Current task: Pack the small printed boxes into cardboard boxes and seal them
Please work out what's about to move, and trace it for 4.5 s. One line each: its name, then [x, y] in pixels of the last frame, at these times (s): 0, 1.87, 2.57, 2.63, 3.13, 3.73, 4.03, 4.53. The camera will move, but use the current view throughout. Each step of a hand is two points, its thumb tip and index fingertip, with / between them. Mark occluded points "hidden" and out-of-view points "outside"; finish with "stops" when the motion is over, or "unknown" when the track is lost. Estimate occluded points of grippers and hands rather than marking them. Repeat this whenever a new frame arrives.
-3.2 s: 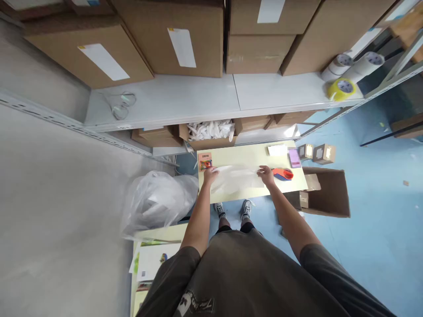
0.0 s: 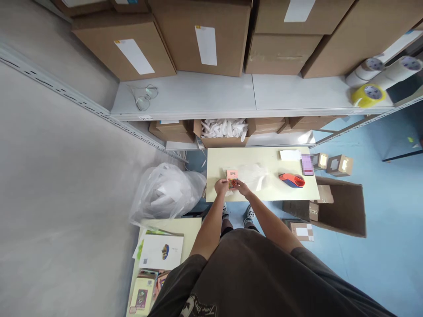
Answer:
translucent white foam wrap sheet: [247, 178] [242, 175] [241, 174] [242, 173] [240, 170] [241, 176] [228, 171] [214, 161]
small pink printed box: [233, 179] [237, 180] hidden hidden hidden [242, 178] [228, 172] [215, 162]
left hand: [229, 182]/[229, 181] [235, 182]/[232, 182] [239, 181]/[236, 178] [241, 181]/[237, 178] [247, 180]/[243, 175] [239, 181]/[238, 179] [226, 177]/[225, 173] [207, 167]/[205, 161]
right hand: [233, 185]/[232, 182] [242, 181]/[242, 176] [239, 182]/[238, 182] [243, 181]/[242, 180] [244, 174]/[242, 174] [248, 178]/[247, 177] [232, 174]/[231, 175] [221, 166]/[222, 162]

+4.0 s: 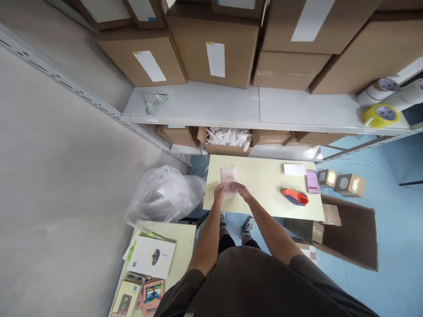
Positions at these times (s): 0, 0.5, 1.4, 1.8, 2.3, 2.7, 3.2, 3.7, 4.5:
translucent white foam wrap sheet: [228, 180] [216, 168] [222, 169] stops
small pink printed box: [228, 180] [216, 169] [222, 170] stops
left hand: [225, 185]/[225, 181] [207, 173]/[206, 167] [228, 190]/[223, 182] [207, 240]/[200, 231] outside outside outside outside outside
right hand: [232, 184]/[230, 184] [221, 174]/[223, 170] [256, 186]/[253, 174] [233, 217]/[226, 204] [189, 315]/[175, 303] outside outside outside outside

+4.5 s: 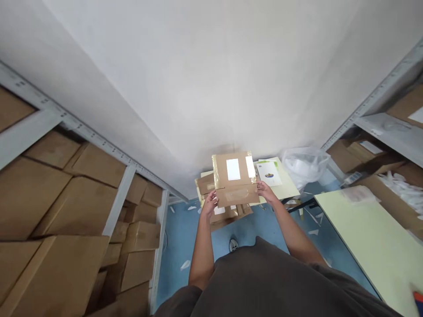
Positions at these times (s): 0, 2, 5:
brown cardboard box with white labels: [235, 179] [400, 207] [385, 224]
left hand: [219, 197]/[217, 189] [406, 220]/[395, 214] [374, 209]/[370, 204]
right hand: [256, 191]/[255, 184] [387, 235]/[386, 233] [409, 242]/[413, 250]

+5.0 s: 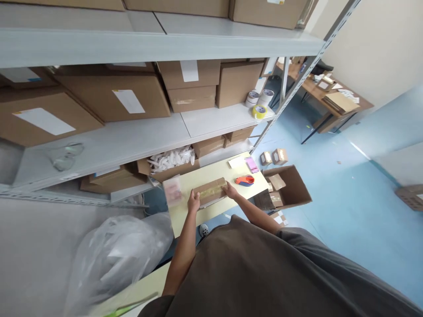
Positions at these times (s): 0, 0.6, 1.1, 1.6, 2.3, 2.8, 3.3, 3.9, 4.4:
brown cardboard box with white labels: [210, 193] [211, 189] [213, 189] [215, 189] [215, 191] [215, 192] [219, 194] stops
orange and blue tape dispenser: [245, 180] [245, 180] [245, 180] [245, 181] [226, 185] stops
right hand: [221, 186]/[224, 181] [223, 185]/[225, 181] [253, 178]/[251, 169] [247, 187]/[245, 182] [229, 189]/[228, 184] [226, 190]/[226, 188] [224, 191]/[226, 189] [218, 183]/[226, 185] [222, 187]/[228, 188]

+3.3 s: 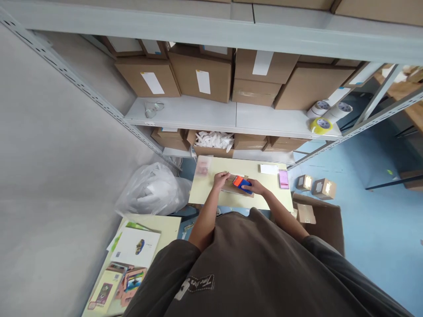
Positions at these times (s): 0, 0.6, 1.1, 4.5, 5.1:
brown cardboard box with white labels: [235, 186] [236, 185] [237, 185] [246, 186] [246, 187]
orange and blue tape dispenser: [243, 184] [241, 180] [242, 183] [273, 193] [280, 196]
left hand: [231, 173]/[230, 175] [227, 174]/[226, 176] [229, 175]/[227, 178] [235, 195]/[233, 176] [236, 195]/[232, 175]
right hand: [241, 186]/[244, 185] [239, 176]/[246, 182] [241, 181]/[246, 186] [273, 194]/[274, 196] [256, 190]/[254, 187]

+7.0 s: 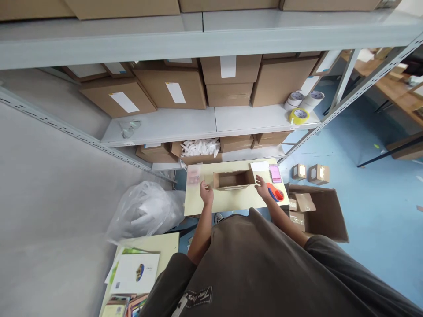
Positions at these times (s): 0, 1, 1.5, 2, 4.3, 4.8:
translucent white foam wrap sheet: [194, 174] [194, 174] [194, 174] [194, 174] [231, 175] [234, 176]
small pink printed box: [194, 176] [194, 176] [194, 176] [194, 176] [231, 177] [234, 177]
brown cardboard box with white labels: [233, 180] [232, 182] [234, 182] [236, 184] [244, 186] [244, 186]
left hand: [211, 187]/[206, 180] [227, 194]/[227, 189] [227, 192]/[226, 190] [226, 195]/[225, 187] [227, 180]/[225, 174] [237, 183]/[237, 185]
right hand: [255, 186]/[254, 176] [243, 186]/[239, 170] [244, 183]/[241, 169] [244, 181]/[241, 172] [238, 175]/[239, 177] [239, 172]/[236, 171]

